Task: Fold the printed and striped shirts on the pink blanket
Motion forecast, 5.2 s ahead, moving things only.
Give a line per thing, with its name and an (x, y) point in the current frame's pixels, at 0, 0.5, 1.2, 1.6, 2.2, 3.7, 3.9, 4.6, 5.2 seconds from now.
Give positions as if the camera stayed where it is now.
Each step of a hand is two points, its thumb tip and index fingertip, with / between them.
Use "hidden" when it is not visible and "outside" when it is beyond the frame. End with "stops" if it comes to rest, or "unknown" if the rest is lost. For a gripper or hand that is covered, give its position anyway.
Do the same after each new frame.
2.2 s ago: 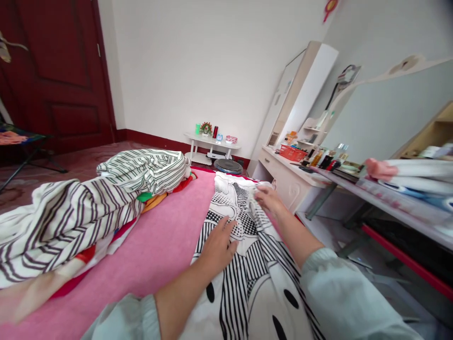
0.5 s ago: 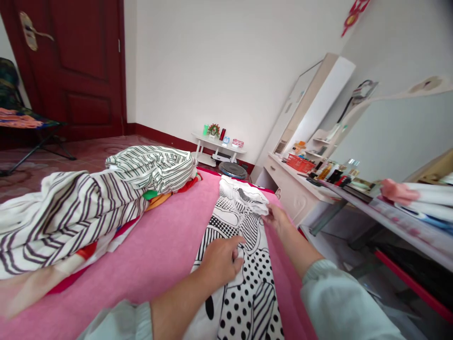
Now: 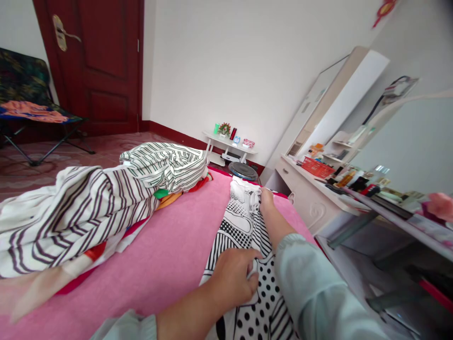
white shirt with black smiley, dot and stripe print: (253, 255) (255, 252) (253, 278) (245, 305) outside outside (248, 277) (260, 299) (260, 299)
left hand: (254, 276)/(264, 261) (258, 267)/(259, 269) (253, 255)/(253, 264) (248, 265)/(252, 261) (255, 331)/(258, 303) unknown

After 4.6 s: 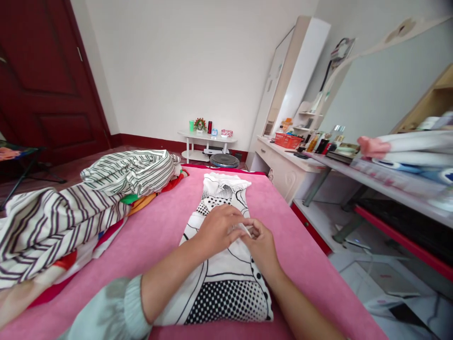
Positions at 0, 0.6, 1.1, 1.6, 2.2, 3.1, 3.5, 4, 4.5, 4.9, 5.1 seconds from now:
white shirt with black smiley, dot and stripe print: (225, 257) (226, 257) (223, 256) (223, 253) (223, 252) (218, 253) (223, 250) (220, 244) (227, 204) (226, 212) (226, 212)
left hand: (242, 231)/(249, 226) (230, 224)/(235, 224) (236, 220)/(230, 221) (229, 223)/(232, 219) (227, 218)/(226, 210) (200, 261)/(191, 256) (194, 288)/(187, 247) (202, 267)/(205, 238) (212, 170)/(211, 158) (212, 201)/(208, 190) (209, 203)/(209, 197)
right hand: (239, 230)/(242, 225) (242, 231)/(241, 230) (240, 236)/(239, 237) (248, 230)/(248, 231) (250, 224)/(253, 227) (244, 267)/(221, 249) (216, 302)/(207, 303) (241, 285)/(216, 275) (247, 182)/(242, 170) (244, 192)/(247, 189) (245, 194)/(244, 191)

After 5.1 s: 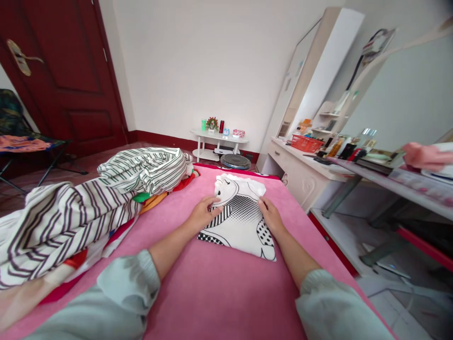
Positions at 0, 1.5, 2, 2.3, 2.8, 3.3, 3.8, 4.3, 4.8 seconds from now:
white shirt with black smiley, dot and stripe print: (239, 219) (226, 261) (226, 262) (227, 262) (225, 260) (226, 255) (236, 257) (238, 257) (243, 268)
left hand: (222, 208)/(221, 200) (202, 206)/(208, 195) (207, 207)/(209, 202) (210, 195)/(208, 197) (213, 208)/(217, 210) (214, 197)/(206, 187) (209, 208)/(214, 191) (231, 212)/(236, 206) (251, 243)/(257, 223)
right hand: (261, 200)/(259, 196) (224, 201)/(220, 195) (218, 205)/(216, 204) (223, 202)/(218, 192) (227, 196)/(225, 196) (218, 189)/(215, 190) (237, 193)/(234, 190) (272, 204)/(269, 202) (251, 205)/(245, 201)

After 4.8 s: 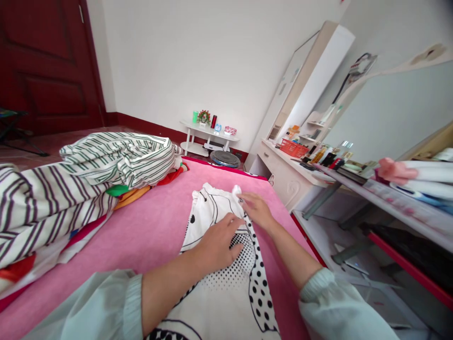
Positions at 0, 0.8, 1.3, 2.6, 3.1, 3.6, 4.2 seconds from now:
white shirt with black smiley, dot and stripe print: (229, 270) (228, 270) (225, 272) (227, 271) (223, 262) (220, 267) (222, 266)
left hand: (241, 245)/(247, 224) (232, 239)/(244, 227) (233, 240)/(244, 226) (235, 236)/(241, 219) (224, 216)/(223, 207) (199, 198)/(203, 191) (204, 241)/(205, 216)
right hand: (241, 204)/(235, 200) (249, 205)/(248, 205) (245, 204)/(247, 204) (242, 194)/(243, 195) (232, 209)/(228, 202) (223, 217)/(222, 202) (219, 217)/(219, 204)

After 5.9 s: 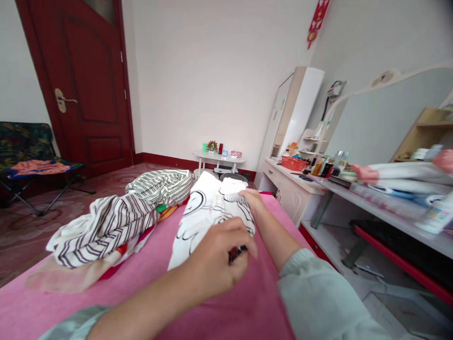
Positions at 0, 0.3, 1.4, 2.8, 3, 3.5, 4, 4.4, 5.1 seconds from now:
white shirt with black smiley, dot and stripe print: (214, 215) (243, 268) (239, 266) (244, 263) (247, 259) (246, 262) (245, 264) stops
left hand: (240, 257)/(255, 266) outside (225, 218)/(224, 209) (242, 245)/(237, 231) (249, 275)/(249, 252) (248, 297)/(251, 267) (238, 259)/(244, 257) (234, 251)/(247, 248) (232, 252)/(244, 256)

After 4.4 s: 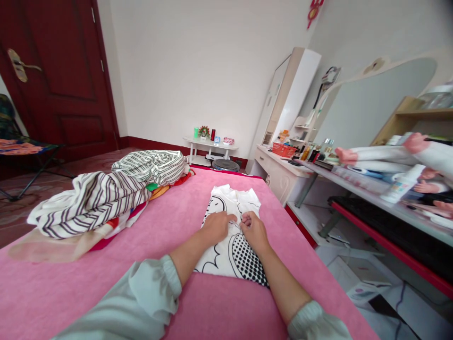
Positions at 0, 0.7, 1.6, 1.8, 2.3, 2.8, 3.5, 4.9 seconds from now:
left hand: (225, 224)/(237, 221) (223, 225)/(234, 227) (222, 224)/(233, 226) (223, 224)/(234, 225) (221, 221)/(231, 219) (221, 221)/(233, 217) (204, 209)/(203, 212) (210, 190)/(213, 189)
right hand: (243, 224)/(243, 218) (245, 226)/(232, 224) (243, 225)/(233, 214) (242, 219)/(233, 210) (233, 214)/(238, 208) (232, 204)/(241, 206) (247, 217)/(247, 212) (209, 249)/(202, 236)

